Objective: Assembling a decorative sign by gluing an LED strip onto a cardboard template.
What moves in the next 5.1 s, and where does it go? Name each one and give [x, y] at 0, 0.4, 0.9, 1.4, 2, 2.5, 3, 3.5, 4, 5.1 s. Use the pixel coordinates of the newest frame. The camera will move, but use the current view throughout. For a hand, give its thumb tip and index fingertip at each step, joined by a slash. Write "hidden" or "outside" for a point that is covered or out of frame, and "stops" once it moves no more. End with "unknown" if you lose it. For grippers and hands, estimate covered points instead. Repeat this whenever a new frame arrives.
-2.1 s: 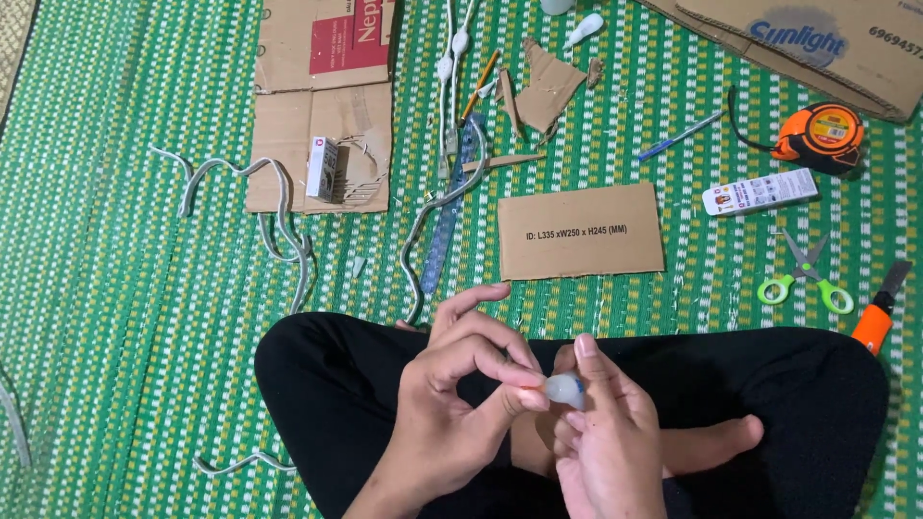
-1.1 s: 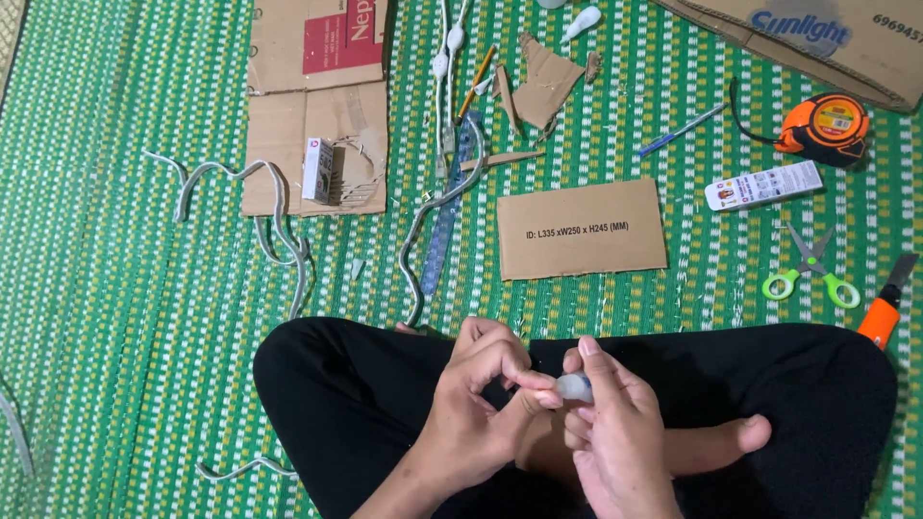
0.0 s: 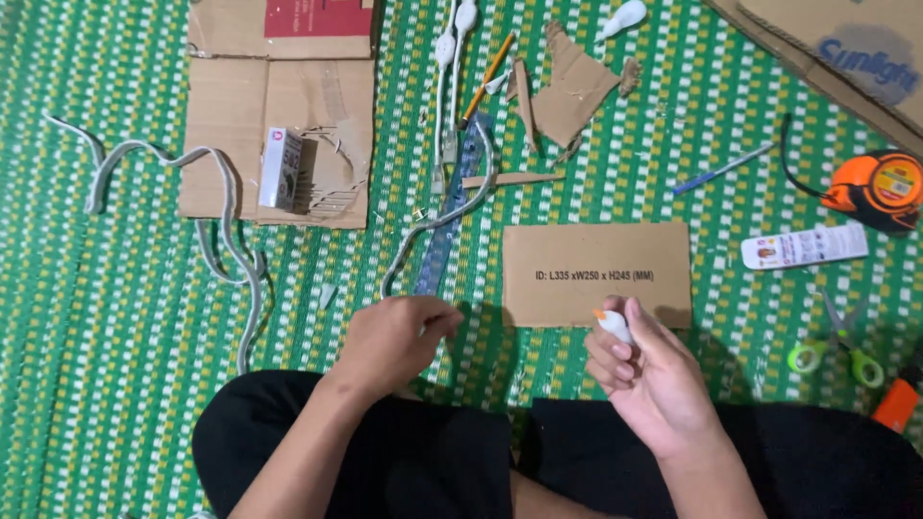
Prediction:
small white glue bottle with orange nozzle: [616, 326] [576, 268] [566, 266] [553, 260] [552, 253] [552, 253] [547, 252] [548, 252] [546, 251] [577, 251]
left hand: [451, 324]/[451, 326] [490, 320]/[470, 328] [502, 311]/[477, 323] [504, 309]/[476, 323] stops
right hand: [633, 306]/[606, 309] [594, 254]/[579, 257] [567, 262]/[567, 259] [542, 261]/[557, 258] [550, 252]/[560, 258] [551, 250]/[557, 260] [545, 249]/[558, 257] [546, 251]/[560, 258] [544, 249]/[561, 256] [576, 248]/[592, 254]

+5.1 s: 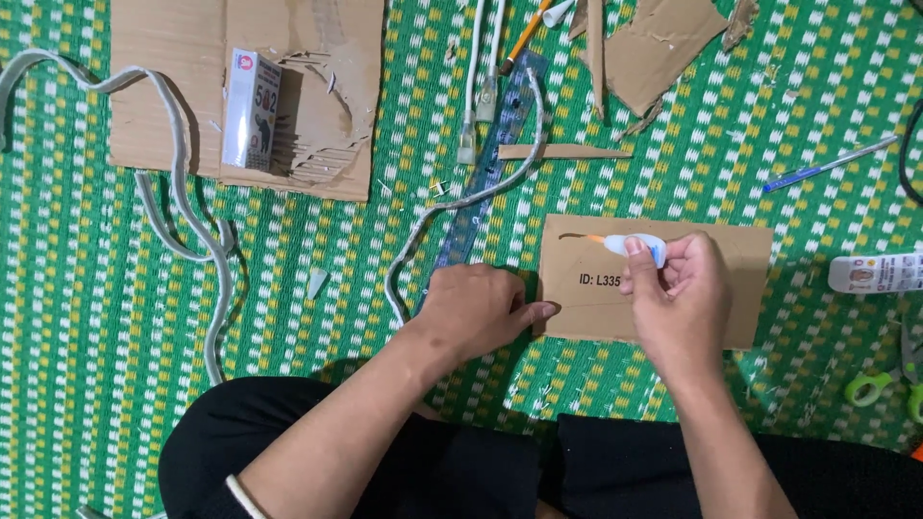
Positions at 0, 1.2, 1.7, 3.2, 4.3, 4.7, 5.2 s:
small white glue bottle with orange nozzle: [635, 248] [603, 293] [579, 325] [628, 252] [634, 263] [606, 290] [575, 323]
left hand: [546, 309]/[504, 321] [530, 290]/[497, 312] stops
right hand: [636, 245]/[652, 253] [599, 293]/[614, 304] [571, 323]/[588, 338] [632, 249]/[648, 260] [634, 260]/[651, 270] [605, 292]/[617, 299] [573, 325]/[594, 343]

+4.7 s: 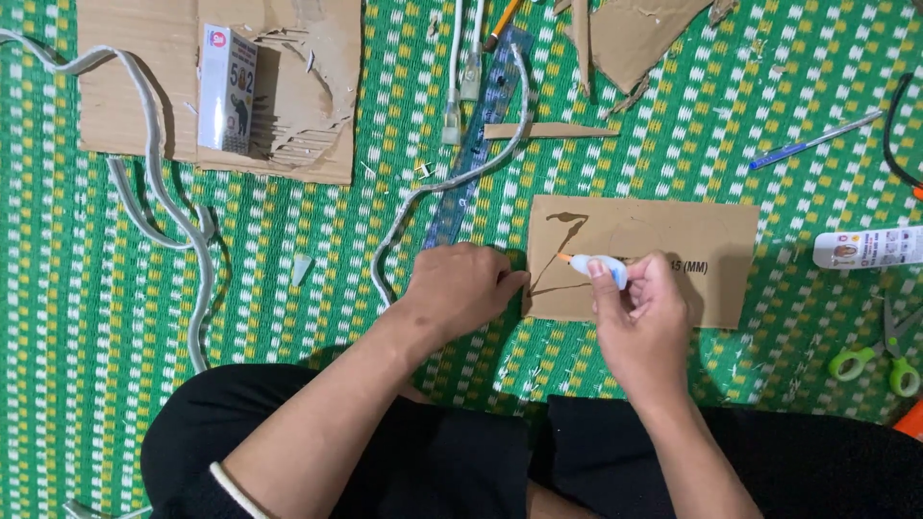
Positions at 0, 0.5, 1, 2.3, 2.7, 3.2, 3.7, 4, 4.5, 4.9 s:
small white glue bottle with orange nozzle: [598, 268] [568, 302] [619, 299] [761, 159] [764, 138] [779, 140] stops
white flexible LED strip: [428, 187] [428, 187] [428, 187] [462, 181] [453, 165] [498, 215] [528, 254] [538, 256] [547, 272] [554, 281]
left hand: [520, 270]/[487, 297] [519, 270]/[490, 286] [513, 265]/[488, 276] [477, 202]/[449, 188] [441, 177]/[440, 167] [486, 231]/[493, 215] [519, 270]/[526, 259] [533, 276]/[546, 261] [540, 290]/[545, 272] [545, 299]/[547, 283]
right hand: [597, 271]/[609, 278] [565, 305]/[586, 322] [645, 298]/[619, 297] [774, 191]/[781, 156] [783, 165]/[793, 138] [623, 230]/[629, 194] [681, 248]/[673, 209] [702, 252]/[718, 220] [714, 206]/[696, 201] [706, 211]/[716, 204]

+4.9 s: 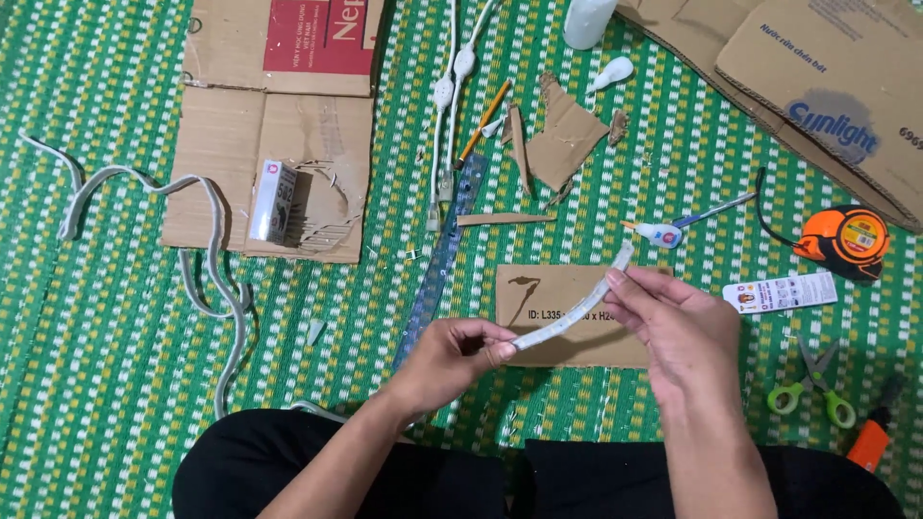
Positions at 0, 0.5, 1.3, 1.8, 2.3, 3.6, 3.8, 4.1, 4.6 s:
white flexible LED strip: [519, 343] [532, 357] [529, 364] [557, 356] [557, 355] [557, 350] [555, 350] [543, 347] [550, 339]
left hand: [512, 356]/[515, 345] [517, 369]/[524, 366] [504, 371]/[508, 376] [543, 361]/[543, 358] [545, 362]/[545, 359] [544, 362]/[540, 358] [542, 361]/[540, 357] [525, 357]/[532, 345] [514, 359]/[517, 350]
right hand: [615, 281]/[628, 279] [597, 296]/[604, 283] [567, 305]/[561, 296] [564, 283]/[564, 290] [558, 283]/[558, 294] [556, 273]/[547, 292] [556, 274]/[546, 291] [554, 273]/[546, 290] [561, 272]/[553, 294]

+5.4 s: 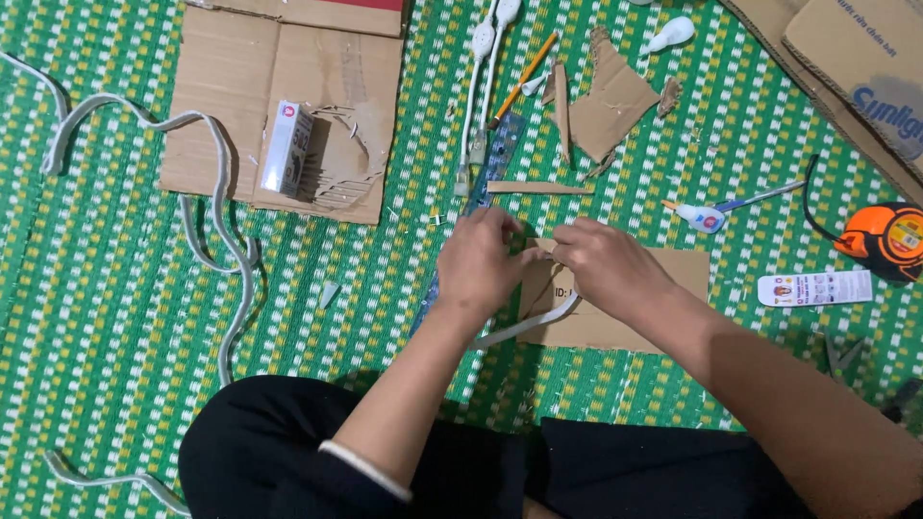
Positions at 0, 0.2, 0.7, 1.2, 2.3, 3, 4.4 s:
left hand: [533, 258]/[514, 242] [540, 262]/[519, 241] [537, 258]/[524, 240] [538, 253]/[526, 241] [539, 254]/[522, 240] [541, 254]/[524, 241] [549, 254]/[546, 261]
right hand: [578, 248]/[567, 262] [578, 247]/[565, 261] [572, 252]/[561, 260] [576, 257]/[571, 258] [567, 295]/[582, 281] [568, 298]/[581, 270] [562, 294]/[580, 271]

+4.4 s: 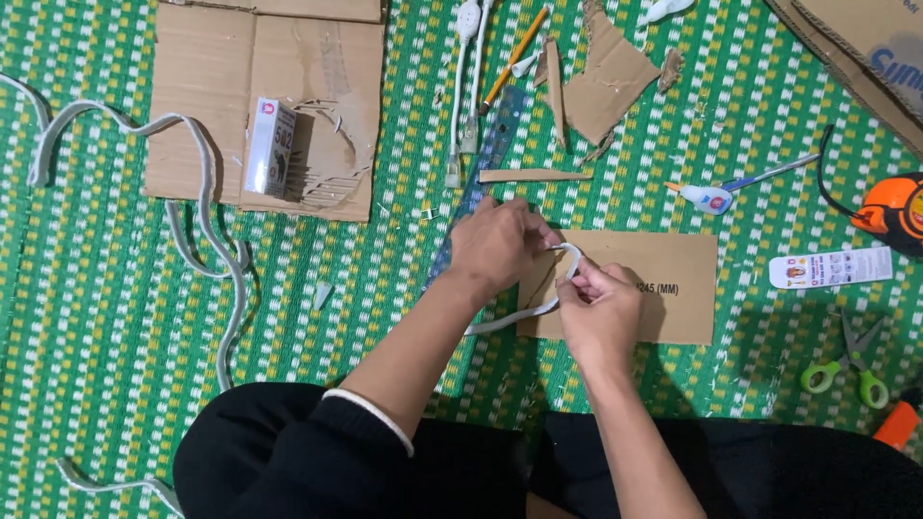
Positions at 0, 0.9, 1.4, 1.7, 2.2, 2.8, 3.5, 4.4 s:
left hand: [546, 242]/[543, 250] [546, 249]/[556, 250] [545, 253]/[551, 256] [544, 254]/[550, 256] [549, 262]/[551, 257] [550, 262]/[549, 261] [548, 250]/[543, 261] [550, 246]/[543, 259]
right hand: [562, 283]/[580, 257] [559, 288]/[579, 261] [558, 288]/[575, 265] [554, 290]/[570, 266] [546, 291]/[562, 271] [545, 293]/[562, 270] [536, 295]/[564, 263] [531, 308]/[561, 267]

